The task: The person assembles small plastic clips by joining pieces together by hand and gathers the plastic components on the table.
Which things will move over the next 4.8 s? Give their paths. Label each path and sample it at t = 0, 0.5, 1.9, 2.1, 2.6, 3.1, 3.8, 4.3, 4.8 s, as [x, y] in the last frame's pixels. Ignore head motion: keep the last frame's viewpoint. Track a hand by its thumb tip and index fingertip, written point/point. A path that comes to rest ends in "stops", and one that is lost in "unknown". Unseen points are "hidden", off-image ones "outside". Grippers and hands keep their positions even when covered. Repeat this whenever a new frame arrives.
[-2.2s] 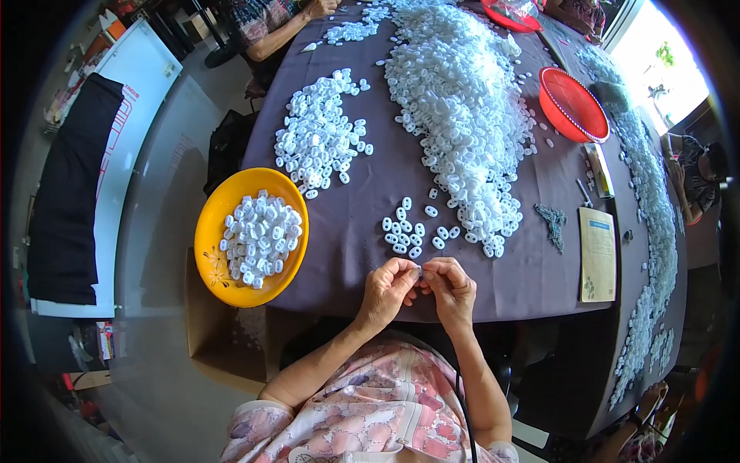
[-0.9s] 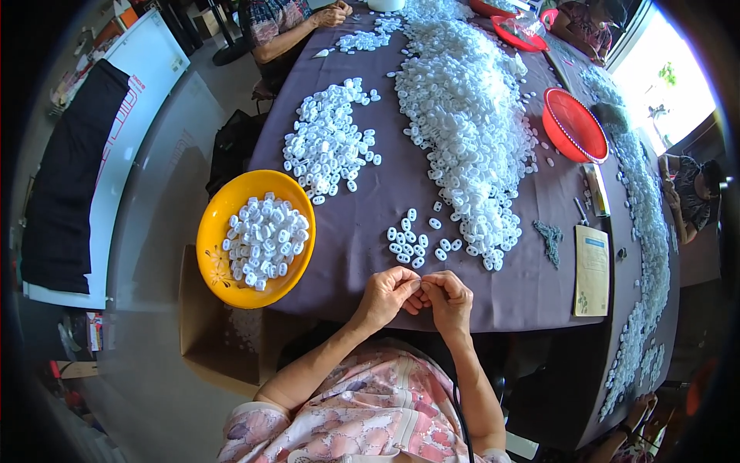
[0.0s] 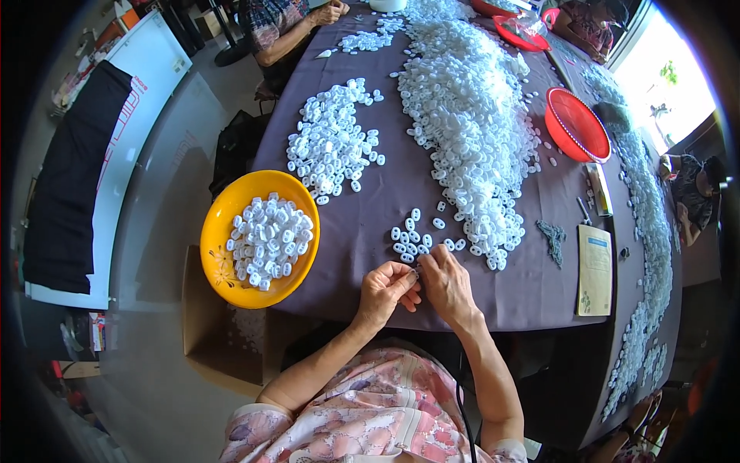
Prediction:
white oval two-hole clip shell: [427, 268] [433, 276] [449, 271] [449, 272] [442, 270] [443, 273] [442, 277] stops
small white plastic clip insert: [415, 274] [427, 275] [439, 277] [439, 278] [438, 273] hidden hidden hidden hidden
left hand: [414, 272]/[415, 275] [425, 273]/[426, 275] [438, 275]/[439, 279] [437, 275]/[438, 281] [437, 270]/[440, 273] [438, 272]/[441, 275] [436, 269]/[441, 274] [432, 271]/[438, 277] [432, 270]/[434, 280]
right hand: [426, 269]/[425, 263] [444, 276]/[442, 271] [454, 273]/[454, 267] [454, 273]/[453, 267] [445, 276]/[446, 268] [440, 284]/[446, 267] [435, 281]/[441, 267] stops

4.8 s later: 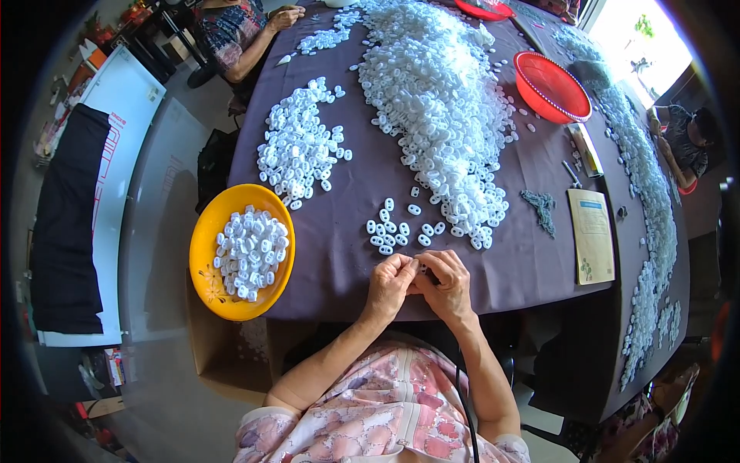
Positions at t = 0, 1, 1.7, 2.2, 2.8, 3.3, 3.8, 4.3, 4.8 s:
right hand: [420, 272]/[421, 257] [421, 271]/[422, 256] [544, 231]/[545, 230] [539, 236]/[540, 232] [534, 214]/[536, 217] [492, 247]/[494, 248] [428, 280]/[430, 258] [427, 278]/[427, 262] [424, 277]/[423, 262]

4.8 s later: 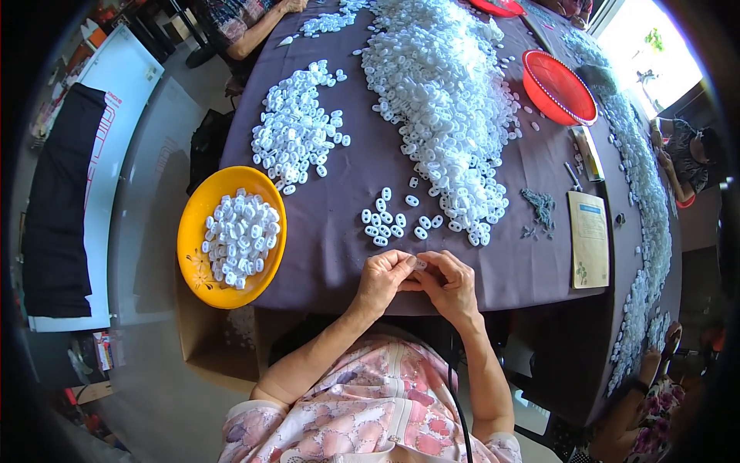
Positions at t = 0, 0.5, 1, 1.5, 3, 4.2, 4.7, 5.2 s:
white oval two-hole clip shell: [419, 263] [303, 239] hidden hidden hidden hidden hidden hidden
left hand: [413, 257]/[420, 263] [295, 237]/[301, 240] [356, 239]/[351, 238] [418, 188]/[417, 180] [417, 263]/[418, 261] [416, 262]/[420, 259] [419, 263]/[421, 265] [419, 264]/[422, 265]
right hand: [421, 273]/[422, 257] [452, 269]/[458, 265] [449, 269]/[450, 268] [452, 263]/[448, 261] [425, 266]/[426, 256] [425, 264]/[425, 264] stops

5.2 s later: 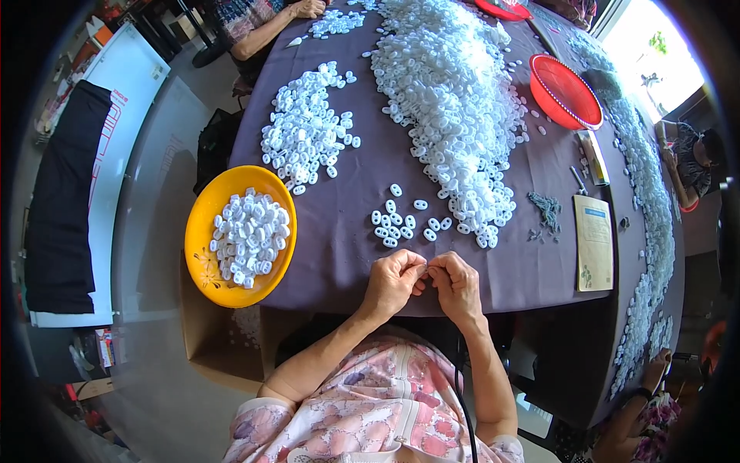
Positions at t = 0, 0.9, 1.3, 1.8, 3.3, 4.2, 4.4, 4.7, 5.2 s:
white oval two-hole clip shell: [430, 235] [435, 244] [437, 248] [432, 250] [429, 252] [428, 259] stops
left hand: [424, 264]/[427, 265] [419, 255]/[419, 257] stops
right hand: [433, 267]/[434, 266] [430, 240]/[433, 232] [441, 249]/[439, 242] [436, 252]/[434, 245] [421, 263]/[430, 244] [421, 265]/[426, 247] stops

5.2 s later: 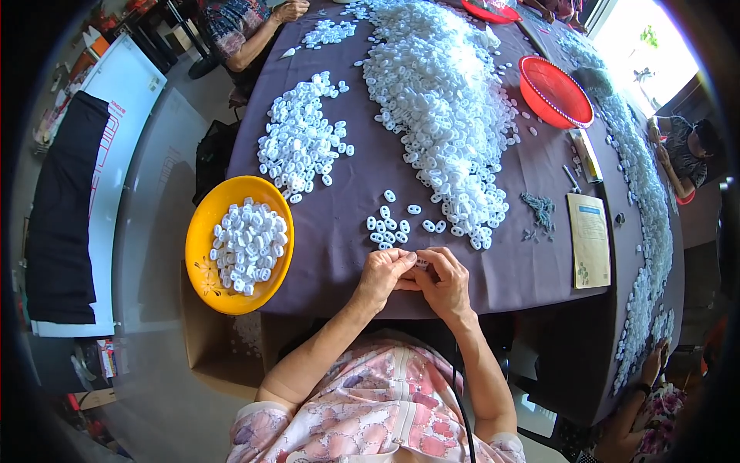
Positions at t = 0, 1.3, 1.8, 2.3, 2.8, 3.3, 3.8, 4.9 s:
white oval two-hole clip shell: [421, 263] [417, 266] [421, 266] [419, 270] [417, 268] [413, 268] [402, 275] hidden
left hand: [415, 253]/[420, 261] [412, 259]/[416, 266] [415, 260]/[418, 265] [413, 263]/[416, 269] [410, 259]/[415, 267] [407, 260]/[411, 267] [393, 266]/[399, 273] [332, 240]/[326, 246]
right hand: [419, 270]/[421, 254] [416, 269]/[417, 257] [417, 271]/[418, 258] [416, 273]/[417, 262] [417, 276]/[420, 258] [416, 276]/[418, 262] [533, 240]/[533, 238] [536, 226]/[539, 229]

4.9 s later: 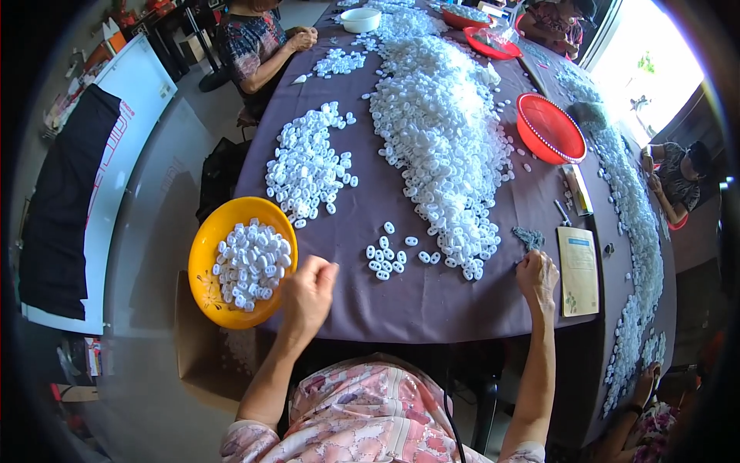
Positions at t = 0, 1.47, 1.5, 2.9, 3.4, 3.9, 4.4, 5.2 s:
left hand: [333, 266]/[327, 272] [424, 267]/[424, 269] [424, 275]/[424, 278] [416, 300]/[416, 302] [417, 300]/[419, 304] stops
right hand: [526, 258]/[529, 262] [452, 293]/[453, 292] [447, 293]/[448, 293] [431, 293]/[430, 291] [427, 297]/[424, 296] stops

